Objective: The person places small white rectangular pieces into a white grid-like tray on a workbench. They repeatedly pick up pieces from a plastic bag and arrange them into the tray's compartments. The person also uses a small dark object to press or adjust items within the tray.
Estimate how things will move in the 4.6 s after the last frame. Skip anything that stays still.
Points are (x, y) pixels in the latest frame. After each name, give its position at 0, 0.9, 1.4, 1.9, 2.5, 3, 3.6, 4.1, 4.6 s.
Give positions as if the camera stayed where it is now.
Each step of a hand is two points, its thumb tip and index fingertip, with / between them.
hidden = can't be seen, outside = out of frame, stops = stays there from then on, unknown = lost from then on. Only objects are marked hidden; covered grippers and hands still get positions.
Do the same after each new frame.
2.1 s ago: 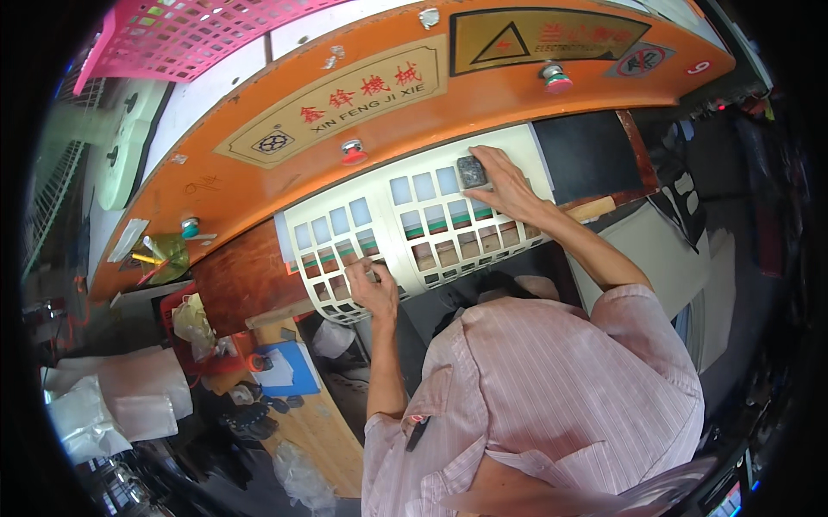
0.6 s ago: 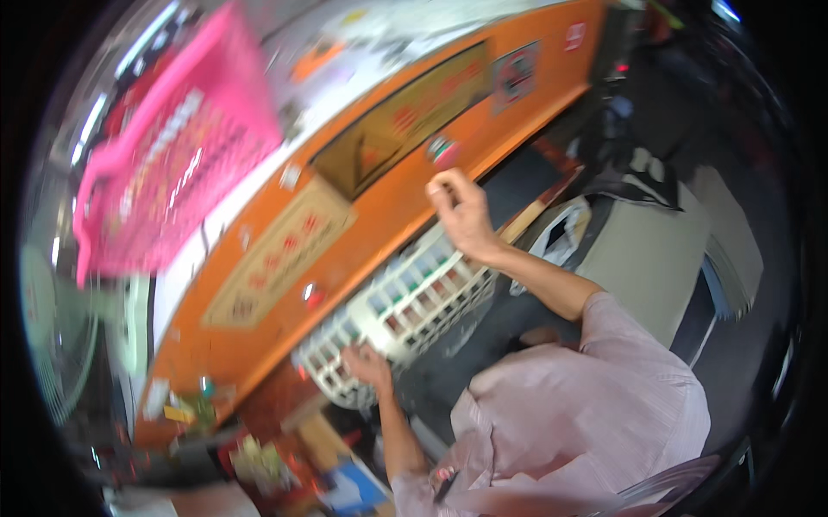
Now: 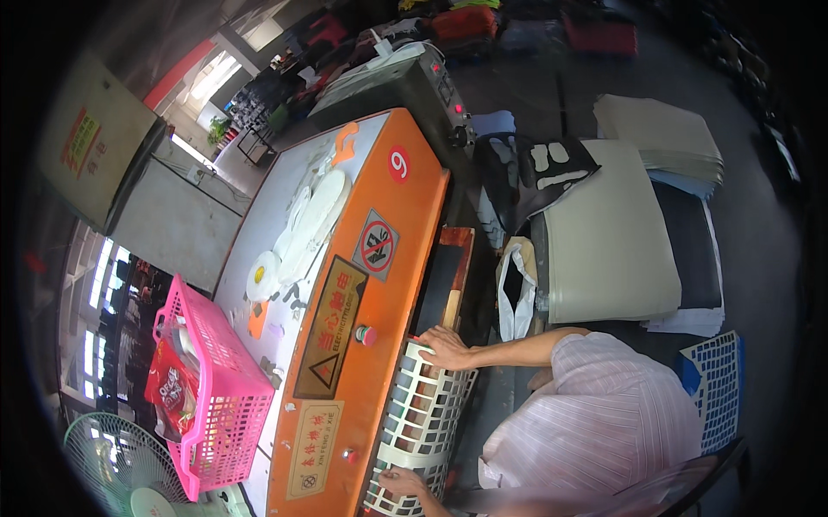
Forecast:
small dark cutting die block: hidden (384, 384) (405, 385) (433, 375) (408, 350) (408, 350) (408, 350) (408, 350) (443, 353)
cream sheet with grid of cutouts: (420, 420) (400, 423) (399, 418) (408, 424) (390, 413) (378, 400) (382, 405) (396, 405) (413, 411)
reddish-brown sliding wooden board: (414, 401) (396, 416) (377, 412) (377, 412) (384, 411) (375, 397) (375, 397) (391, 400) (398, 405)
left hand: (390, 472)/(387, 472) (401, 471)/(397, 471) (416, 476)/(414, 475) (427, 481)/(424, 481) (394, 464)/(392, 463) (363, 445)/(360, 445) (365, 444)/(363, 446) (404, 459)/(399, 460) (436, 478)/(436, 479)
right hand: (419, 352)/(423, 343) (419, 362)/(413, 342) (400, 393)/(384, 379) (420, 385)/(395, 374) (381, 337)/(381, 331) (388, 313)/(393, 311) (417, 333)/(424, 327) (425, 364)/(409, 341) (434, 364)/(419, 347)

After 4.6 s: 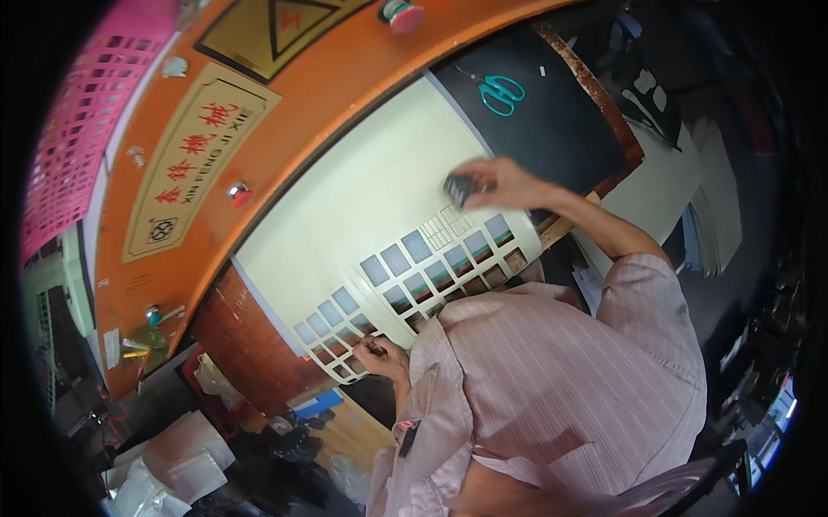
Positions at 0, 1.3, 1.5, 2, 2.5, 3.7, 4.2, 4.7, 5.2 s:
small dark cutting die block: (459, 189) (484, 181) (484, 181) (484, 181) (484, 181) (307, 339) (289, 367) (290, 387) (290, 387)
cream sheet with grid of cutouts: (386, 239) (384, 233) (386, 235) (406, 262) (386, 254) (386, 260) (375, 255) (386, 259) (386, 260)
reddish-brown sliding wooden board: (386, 233) (387, 232) (390, 234) (395, 227) (382, 219) (367, 258) (367, 258) (365, 258) (361, 247)
left hand: (373, 339)/(373, 340) (342, 296)/(341, 298) (335, 289)/(332, 289) (331, 290)/(327, 290) (345, 289)/(340, 288) (408, 342)/(403, 339) (413, 336)/(408, 335) (408, 334)/(403, 333) (373, 308)/(369, 304)
right hand: (468, 205)/(455, 169) (546, 205)/(549, 190) (562, 228)/(563, 217) (520, 205)/(524, 194) (518, 198)/(518, 192) (334, 324)/(313, 297) (326, 330)/(305, 310) (353, 293)/(344, 275) (487, 125)/(483, 121)

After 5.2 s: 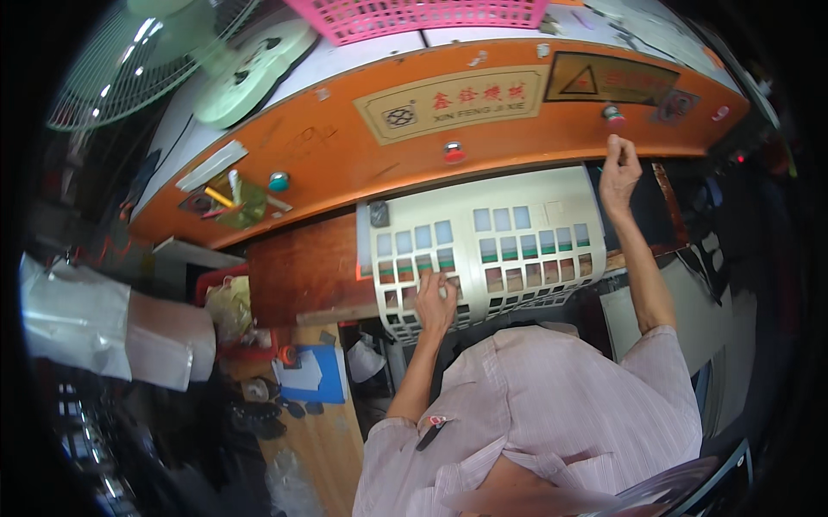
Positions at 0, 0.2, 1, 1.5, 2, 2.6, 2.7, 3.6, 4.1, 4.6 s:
small dark cutting die block: (379, 213) (377, 218) (368, 238) (363, 249) (376, 253) (379, 219) (379, 219) (379, 219) (379, 219) (394, 245)
cream sheet with grid of cutouts: (485, 246) (480, 244) (478, 237) (480, 266) (484, 276) (482, 256) (480, 253) (486, 234) (481, 251) (485, 275)
reddish-brown sliding wooden board: (459, 242) (454, 244) (449, 238) (440, 270) (431, 273) (443, 259) (443, 254) (466, 228) (454, 251) (450, 276)
left hand: (446, 285)/(444, 279) (442, 265)/(440, 261) (445, 255)/(442, 252) (459, 326)/(457, 324) (465, 360)/(463, 353) (453, 312)/(451, 310) (451, 299)/(450, 298) (440, 247)/(437, 244) (449, 283)/(446, 279) (455, 346)/(454, 345)
right hand: (614, 140)/(610, 144) (612, 127)/(611, 133) (466, 233)/(470, 226) (388, 269)/(385, 235) (412, 289)/(408, 254) (424, 246)/(425, 217) (472, 209)/(475, 196) (492, 234)/(494, 232) (457, 247)/(460, 237) (401, 258)/(411, 242)

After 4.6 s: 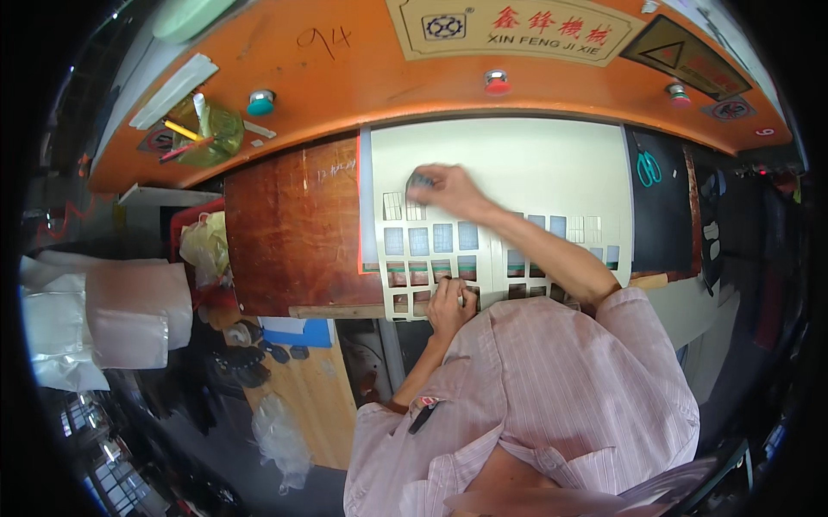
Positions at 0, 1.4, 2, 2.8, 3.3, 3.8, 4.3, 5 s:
small dark cutting die block: (419, 185) hidden hidden (455, 220) (484, 210) (526, 188) stops
cream sheet with grid of cutouts: (502, 213) (509, 164) (506, 179) (501, 212) (495, 222) (505, 207) (508, 174) (515, 175)
reddish-brown sliding wooden board: (466, 213) (540, 156) (556, 222) (556, 222) (556, 222) (542, 222) (552, 176) (545, 177)
left hand: (463, 289)/(462, 288) (451, 186)/(449, 184) (454, 183)/(450, 181) (458, 301)/(459, 301) (457, 314)/(459, 312) (455, 276)/(458, 276) (452, 200)/(451, 199) (453, 185)/(450, 185)
right hand: (412, 189)/(422, 169) (672, 126)/(666, 126) (641, 181)/(636, 191) (436, 235)/(437, 194) (466, 244)/(464, 205) (518, 185)/(527, 161) (690, 109)/(686, 108) (649, 184)/(642, 190)

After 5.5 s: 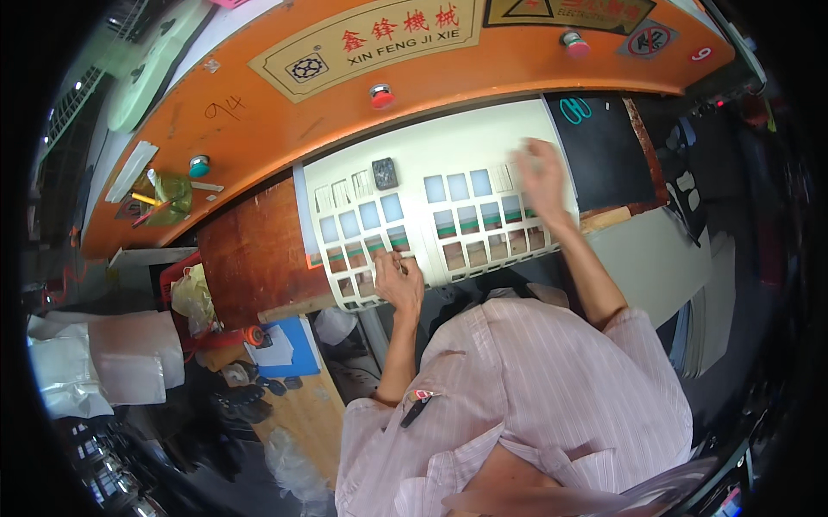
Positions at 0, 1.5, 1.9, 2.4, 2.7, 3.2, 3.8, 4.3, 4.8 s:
small dark cutting die block: (384, 173) (420, 199) (424, 189) (424, 189) (424, 189) (424, 189) (445, 168) (441, 197) (444, 171)
cream sheet with grid of cutouts: (433, 204) (440, 220) (449, 229) (456, 230) (451, 244) (443, 222) (434, 218) (435, 214) (447, 226)
reddish-brown sliding wooden board: (427, 200) (432, 218) (440, 230) (458, 223) (451, 226) (436, 217) (427, 209) (427, 209) (440, 222)
left hand: (399, 261)/(399, 259) (404, 294)/(405, 291) (402, 276)/(402, 276) (398, 264)/(395, 264) (398, 261)/(395, 258) (406, 282)/(406, 280) (415, 315)/(415, 313) (410, 305)/(410, 302) (401, 278)/(402, 278)
right hand: (517, 157)/(526, 143) (416, 216)/(414, 181) (631, 138)/(628, 136) (612, 230)/(615, 223) (588, 241)/(587, 236) (523, 187)/(538, 166) (443, 192)/(444, 158) (441, 217)/(437, 181) (611, 137)/(609, 133)

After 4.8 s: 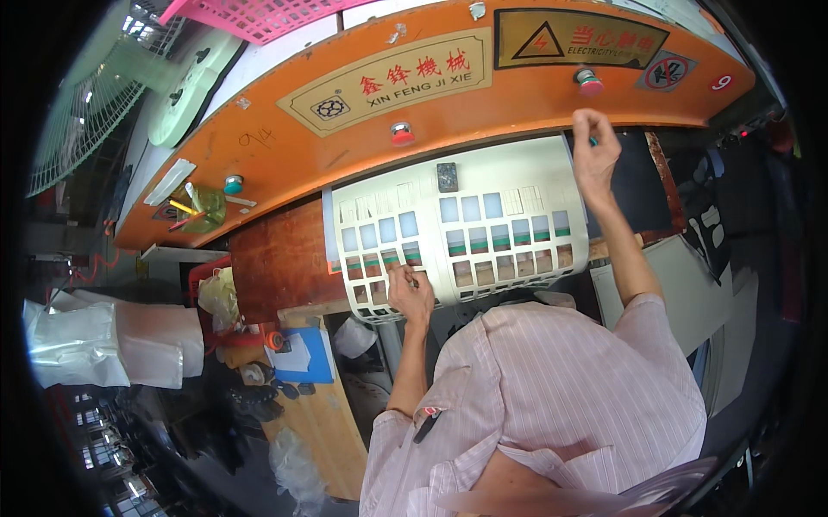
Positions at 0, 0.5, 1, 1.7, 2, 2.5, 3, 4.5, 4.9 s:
small dark cutting die block: (448, 177) hidden hidden (444, 196) (466, 171) (463, 192) (466, 174) stops
left hand: (411, 274)/(411, 273) (407, 259)/(405, 259) (409, 258)/(406, 258) (416, 298)/(417, 298) (418, 313)/(419, 310) (415, 300)/(414, 297) (408, 274)/(407, 273) (404, 260)/(402, 259) (407, 266)/(403, 265)
right hand: (574, 116)/(574, 115) (605, 211)/(609, 206) (589, 231)/(589, 233) (443, 212)/(439, 184) (463, 190)/(462, 160) (464, 213)/(457, 181) (576, 125)/(578, 128) (593, 226)/(589, 229) (590, 224)/(589, 227)

